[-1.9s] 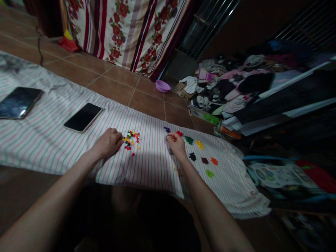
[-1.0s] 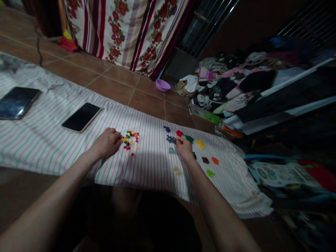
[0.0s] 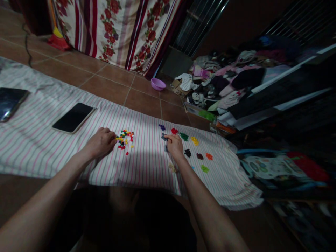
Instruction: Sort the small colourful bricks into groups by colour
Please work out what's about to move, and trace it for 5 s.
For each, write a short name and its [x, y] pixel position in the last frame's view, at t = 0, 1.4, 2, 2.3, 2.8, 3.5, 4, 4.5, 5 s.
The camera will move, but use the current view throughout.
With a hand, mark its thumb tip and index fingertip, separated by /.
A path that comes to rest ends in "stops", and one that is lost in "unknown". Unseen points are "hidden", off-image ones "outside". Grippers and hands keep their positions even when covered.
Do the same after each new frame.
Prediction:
small black brick: hidden hidden [129, 140] [149, 138] [193, 149] [190, 153] hidden hidden hidden
right hand: [169, 140]/[163, 137] [125, 144]/[120, 141] [130, 144]/[127, 140] [149, 141]/[148, 138] [194, 151]/[192, 147] [192, 155]/[190, 151] [188, 148]/[185, 144] [156, 141]/[151, 138] [126, 144]/[121, 143]

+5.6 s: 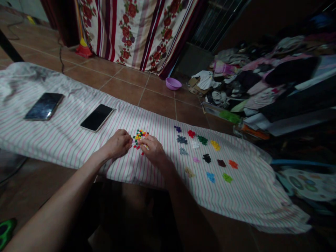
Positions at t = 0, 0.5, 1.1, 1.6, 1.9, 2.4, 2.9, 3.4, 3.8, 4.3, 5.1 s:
small red brick: hidden [142, 143] [169, 137] [194, 131] [190, 132] [189, 131] hidden hidden hidden hidden hidden
small red brick: [142, 153] [142, 153] [142, 153] [142, 153] [142, 153] [142, 153] [142, 153] [142, 153] [147, 153] [183, 135] [191, 131]
right hand: [141, 144]/[137, 144] [143, 145]/[141, 146] [169, 139]/[169, 137] [196, 133]/[195, 132] [191, 131]/[190, 131] [192, 131]/[187, 130] [162, 137]/[159, 136] [143, 156]/[142, 156] [150, 156]/[147, 157] [183, 138]/[181, 136] [193, 131]/[191, 130]

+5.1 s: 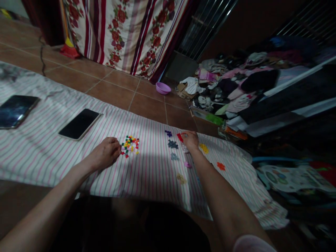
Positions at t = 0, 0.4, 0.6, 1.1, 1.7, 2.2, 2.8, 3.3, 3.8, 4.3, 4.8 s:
small light grey brick: hidden hidden hidden hidden hidden hidden hidden [131, 151] [137, 150] [138, 149] [169, 144]
right hand: [183, 135]/[181, 134] [183, 135]/[181, 134] [180, 134]/[178, 132] [140, 149]/[137, 147] [128, 154]/[124, 154] [128, 155]/[126, 157] [131, 156]/[127, 156] [130, 155]/[126, 153] [137, 152]/[135, 150] [139, 152]/[137, 149] [170, 148]/[168, 146]

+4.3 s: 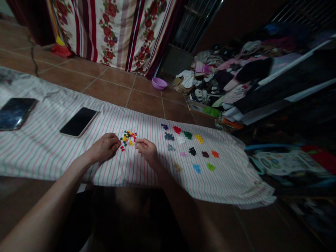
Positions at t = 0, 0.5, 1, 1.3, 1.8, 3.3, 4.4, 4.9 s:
small light grey brick: [136, 142] [166, 136] [172, 145] [172, 145] hidden hidden hidden hidden
small yellow brick: hidden hidden hidden hidden hidden [142, 144] [208, 140] [204, 140]
right hand: [137, 145]/[135, 143] [166, 140]/[164, 138] [174, 147]/[171, 145] [174, 146]/[171, 145] [153, 144]/[149, 145] [144, 147]/[140, 145] [208, 140]/[207, 140] [206, 141]/[205, 141]

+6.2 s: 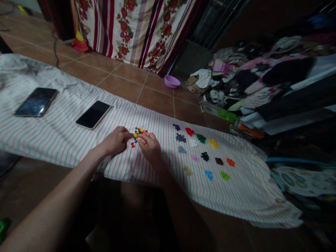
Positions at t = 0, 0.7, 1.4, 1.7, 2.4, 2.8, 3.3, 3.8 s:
small orange bricks: hidden hidden hidden hidden [142, 137] [143, 135] [150, 135] [157, 135]
left hand: [126, 138]/[133, 138] [127, 138]/[134, 137] [128, 138]/[131, 137] [129, 137]/[132, 137] [129, 137]/[134, 136] [130, 133]/[135, 131] [137, 133]/[140, 127] [141, 138]/[144, 131]
right hand: [140, 140]/[136, 136] [139, 140]/[137, 138] [138, 136]/[138, 138] [139, 136]/[138, 137] [139, 137]/[138, 137] [140, 135]/[140, 138] [147, 132]/[148, 136] [155, 136]/[155, 135]

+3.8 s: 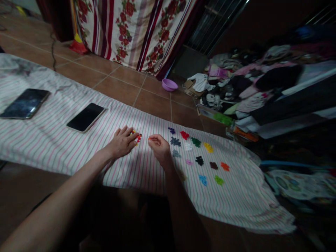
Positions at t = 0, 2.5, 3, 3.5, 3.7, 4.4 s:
left hand: [135, 142]/[139, 135] [131, 140]/[133, 133] [131, 139]/[137, 134] [128, 140]/[135, 132] stops
right hand: [149, 140]/[149, 139] [224, 162]/[223, 158] [150, 143]/[144, 138] [140, 138]/[136, 136] [141, 139]/[136, 134] [138, 137]/[136, 135]

